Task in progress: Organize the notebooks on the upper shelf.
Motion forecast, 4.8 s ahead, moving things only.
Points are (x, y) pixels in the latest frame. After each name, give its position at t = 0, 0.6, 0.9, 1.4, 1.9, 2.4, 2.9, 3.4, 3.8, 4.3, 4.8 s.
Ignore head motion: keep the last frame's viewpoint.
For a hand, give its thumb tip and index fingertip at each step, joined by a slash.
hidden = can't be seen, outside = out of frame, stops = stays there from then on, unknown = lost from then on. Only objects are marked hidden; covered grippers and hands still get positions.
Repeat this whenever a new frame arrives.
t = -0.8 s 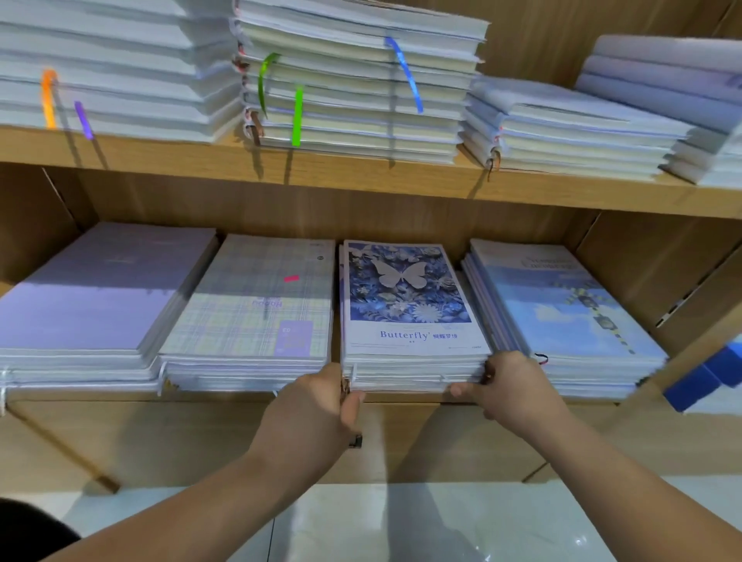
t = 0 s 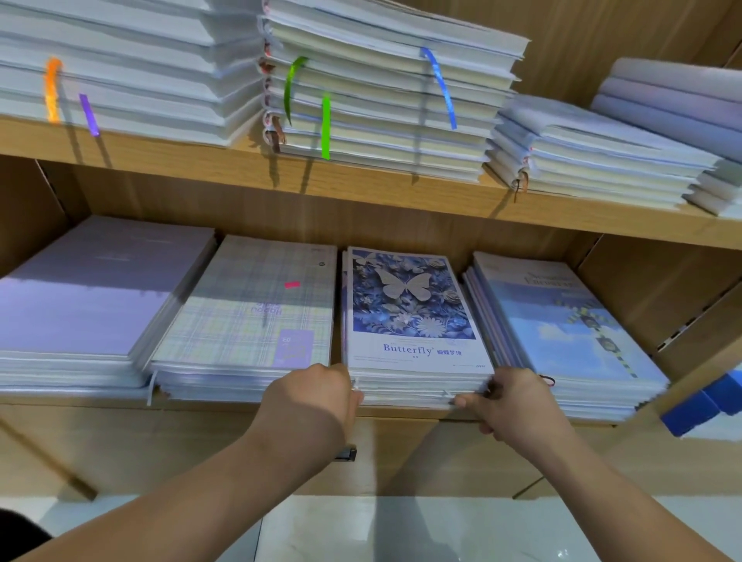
left hand: (359, 381)/(337, 390) (366, 364)/(338, 378) (366, 362)/(338, 378) (408, 450)/(381, 459) (532, 409)/(504, 412) (531, 418)/(512, 406) (525, 417)/(508, 411) (513, 403)/(494, 387) (506, 402)/(492, 395) (511, 404)/(494, 388) (539, 389)/(510, 397)
right hand: (454, 402)/(484, 405) (475, 378)/(501, 400) (474, 375)/(501, 401) (475, 413)/(516, 439) (609, 436)/(647, 446) (592, 415)/(616, 429) (592, 419)/(614, 422) (588, 424)/(622, 436) (585, 414)/(601, 426) (587, 413)/(604, 423) (598, 400)/(632, 400)

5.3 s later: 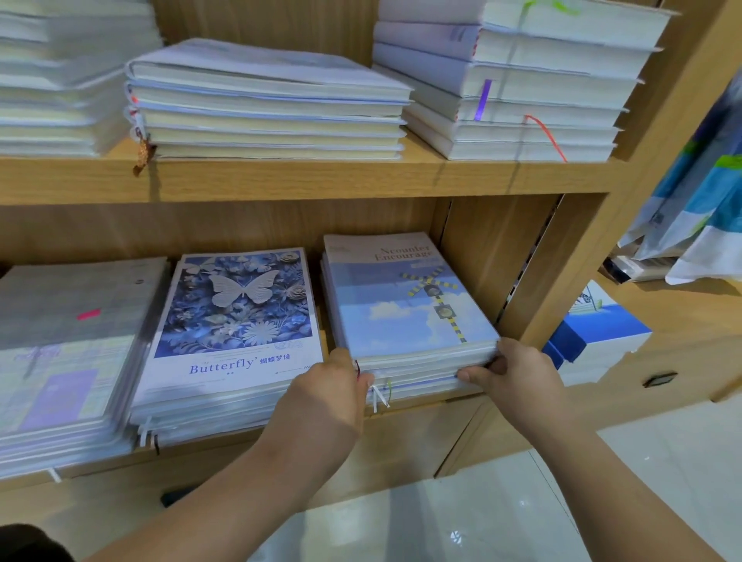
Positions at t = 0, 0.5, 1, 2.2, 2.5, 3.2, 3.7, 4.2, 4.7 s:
left hand: (372, 369)/(350, 381) (361, 362)/(344, 373) (363, 372)/(347, 386) (375, 369)/(347, 385) (368, 354)/(345, 371) (370, 358)/(345, 380) (361, 357)/(338, 380) (358, 399)/(346, 398) (365, 393)/(353, 398)
right hand: (457, 370)/(483, 371) (471, 347)/(482, 365) (461, 359)/(480, 372) (457, 370)/(483, 362) (477, 350)/(479, 328) (477, 350)/(477, 350) (476, 349)/(481, 361) (456, 386)/(475, 382) (454, 386)/(474, 381)

